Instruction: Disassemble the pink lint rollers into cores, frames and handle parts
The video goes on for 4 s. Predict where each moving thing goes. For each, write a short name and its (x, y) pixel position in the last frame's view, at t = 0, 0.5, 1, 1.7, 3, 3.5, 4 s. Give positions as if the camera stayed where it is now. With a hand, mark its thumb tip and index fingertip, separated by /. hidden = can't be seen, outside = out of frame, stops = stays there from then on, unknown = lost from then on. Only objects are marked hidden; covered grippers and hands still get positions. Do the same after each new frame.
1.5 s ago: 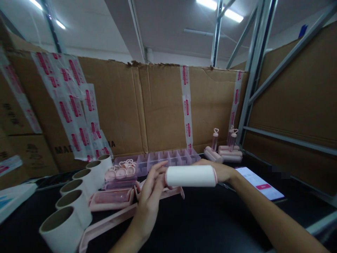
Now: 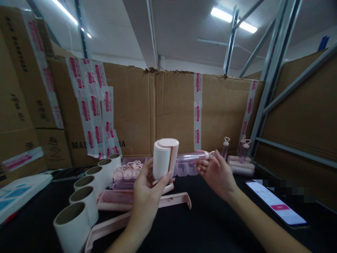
white lint roll: (163, 162) (180, 170) (180, 173) (178, 184) (178, 185) stops
pink roller frame: (173, 156) (201, 165) (200, 169) (183, 182) (185, 180) (188, 180) (188, 183)
left hand: (172, 172)/(160, 158) (168, 176)/(175, 161) (169, 178)/(175, 162) (180, 190)/(187, 175) (180, 186)/(183, 173) (186, 186)/(182, 168) (186, 190)/(187, 174)
right hand: (214, 150)/(198, 153) (205, 172)/(200, 156) (203, 177)/(196, 161) (195, 188)/(185, 174) (193, 185)/(182, 173) (187, 188)/(186, 175) (186, 186)/(188, 177)

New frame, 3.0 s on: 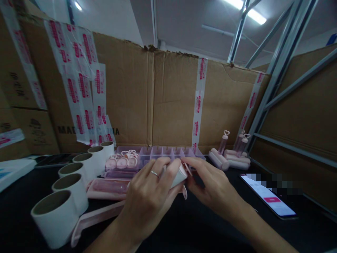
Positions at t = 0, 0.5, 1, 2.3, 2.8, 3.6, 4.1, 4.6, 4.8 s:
white lint roll: (176, 175) (176, 175) (175, 178) (164, 182) (159, 178) (173, 175) (169, 173) (171, 177) (170, 176)
pink roller frame: (187, 169) (190, 170) (190, 172) (192, 200) (199, 203) (201, 205) stops
clear purple handle with heart loop: hidden hidden hidden (208, 197) (215, 202) (217, 206) stops
round pink end cap: hidden (181, 168) (182, 170) (164, 157) (159, 153) (182, 166) (178, 167) (181, 172) (183, 168)
left hand: (178, 176)/(182, 162) (183, 177)/(181, 157) (183, 181)/(185, 164) (177, 164)/(169, 159) (166, 157)/(160, 158) (184, 179)/(177, 165) (178, 178)/(177, 165) (180, 182)/(179, 171) (179, 182)/(179, 169)
right hand: (191, 176)/(181, 162) (185, 179)/(185, 165) (184, 177)/(186, 168) (184, 169)/(192, 171) (188, 181)/(190, 181) (188, 169)/(186, 168) (186, 175)/(179, 169) (187, 182)/(174, 167) (188, 176)/(178, 162)

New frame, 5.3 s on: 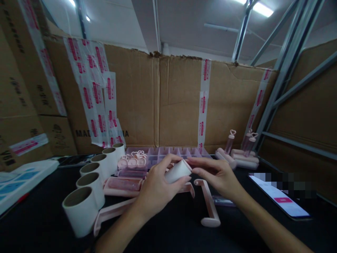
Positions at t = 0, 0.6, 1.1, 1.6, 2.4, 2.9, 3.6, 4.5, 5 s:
white lint roll: (177, 172) (179, 177) (167, 228) hidden (139, 189) (170, 153) (179, 165) (178, 169) (180, 172)
round pink end cap: (187, 165) (193, 160) (158, 157) (128, 159) (123, 161) hidden hidden hidden hidden
round pink end cap: hidden hidden hidden hidden hidden hidden (189, 158) (193, 162) (203, 150)
left hand: (187, 177)/(185, 164) (191, 184)/(190, 163) (210, 243)/(205, 198) (193, 231)/(189, 204) (171, 185)/(161, 162) (165, 155)/(158, 147) (183, 170)/(184, 154) (184, 175)/(185, 159) (188, 180)/(188, 160)
right hand: (193, 171)/(187, 160) (198, 162)/(194, 152) (159, 154)/(161, 155) (128, 156)/(130, 152) (144, 141)/(147, 147) (193, 158)/(185, 147) (197, 167)/(189, 158) (199, 171)/(188, 153) (205, 150)/(203, 147)

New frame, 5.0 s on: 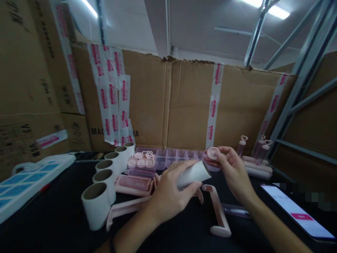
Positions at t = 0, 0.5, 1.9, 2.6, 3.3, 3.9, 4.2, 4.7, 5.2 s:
white lint roll: (193, 175) (204, 206) (19, 249) (76, 202) (86, 189) (85, 181) stops
pink roller frame: (218, 209) (218, 209) (218, 209) (218, 209) (218, 209) (218, 209) (210, 175) (202, 195) (185, 191)
clear purple handle with heart loop: (236, 212) (236, 212) (236, 212) (236, 212) (236, 212) (240, 208) (236, 189) (190, 196) hidden
round pink end cap: (213, 153) (153, 161) hidden hidden hidden hidden hidden hidden hidden
left hand: (198, 183)/(199, 163) (211, 229)/(208, 189) (31, 239)/(14, 225) (82, 203)/(80, 189) (92, 195)/(90, 178) (169, 184)/(184, 182) (184, 174)/(192, 177) (199, 198)/(198, 186) (191, 198)/(196, 186)
right hand: (215, 154)/(213, 151) (152, 154)/(155, 154) (223, 161)/(215, 161) (217, 172)/(209, 174) (213, 171)/(207, 174) (236, 217)/(232, 206) (225, 191)/(220, 183) (206, 193)/(195, 184) (230, 192)/(235, 188)

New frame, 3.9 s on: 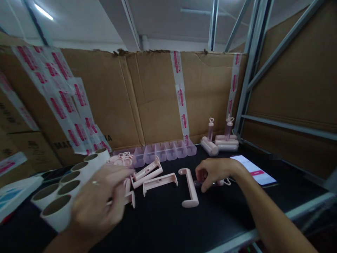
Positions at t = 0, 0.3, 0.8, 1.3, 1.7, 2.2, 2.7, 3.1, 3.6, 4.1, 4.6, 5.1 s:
pink roller frame: (191, 187) (179, 163) (167, 183) (150, 184) (155, 198) (150, 200) (139, 200) (130, 205) (133, 216) (130, 211) (129, 209) (131, 204)
clear purple handle with heart loop: (206, 184) (197, 170) (155, 187) hidden hidden hidden hidden hidden hidden hidden hidden hidden
clear-handled screwdriver: (218, 178) (218, 178) (218, 178) (218, 178) (213, 174) (182, 155) (102, 146) (127, 183) (126, 190) (132, 190) (133, 189) (133, 180)
left hand: (129, 183)/(142, 177) (145, 170)/(153, 171) (159, 187)/(160, 177) (151, 189)/(156, 177) (152, 206)/(156, 197) (146, 208)/(152, 213) (133, 220)/(144, 200) (127, 216)/(133, 203) (129, 235)/(132, 211) (126, 233)/(131, 208) (123, 225)/(132, 203) (126, 218)/(137, 200)
right hand: (203, 193)/(201, 185) (187, 174)/(186, 168) (164, 181)/(158, 176) (204, 172)/(208, 168) (200, 157)/(201, 159) (201, 130)/(197, 136) (149, 116)/(153, 120) (166, 170)/(159, 177) (167, 173)/(162, 184) (155, 170)/(162, 181) (164, 181)/(162, 179) (166, 174)/(167, 170)

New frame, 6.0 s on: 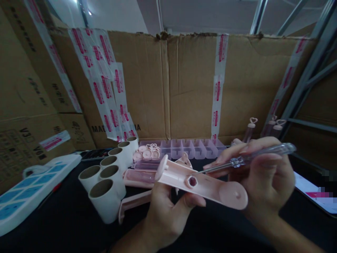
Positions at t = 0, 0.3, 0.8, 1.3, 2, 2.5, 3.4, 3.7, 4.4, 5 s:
pink roller frame: (198, 183) (203, 183) (202, 183) (202, 186) (204, 189) (199, 182) (190, 170) (186, 166) (223, 145) (211, 161)
clear purple handle with heart loop: hidden hidden (183, 190) (183, 189) hidden hidden hidden hidden (180, 174) (186, 179)
clear-handled screwdriver: (247, 160) (249, 158) (244, 156) (234, 155) (243, 160) (259, 188) (229, 153) (225, 157) (241, 167) (249, 172)
left hand: (202, 203)/(194, 180) (203, 196)/(203, 183) (201, 191)/(200, 183) (198, 194)/(196, 185) (205, 202)/(199, 189) (205, 195)/(205, 190) (192, 177)/(190, 172) (188, 174)/(184, 168) (184, 175)/(192, 172) (187, 178)/(199, 175)
right hand: (271, 156)/(248, 154) (273, 145)/(256, 151) (257, 140)/(247, 148) (244, 136)/(235, 142) (256, 142)/(245, 149) (276, 204)/(240, 185) (215, 181)/(207, 161) (208, 181)/(205, 166) (237, 136)/(241, 148) (218, 156)/(221, 161)

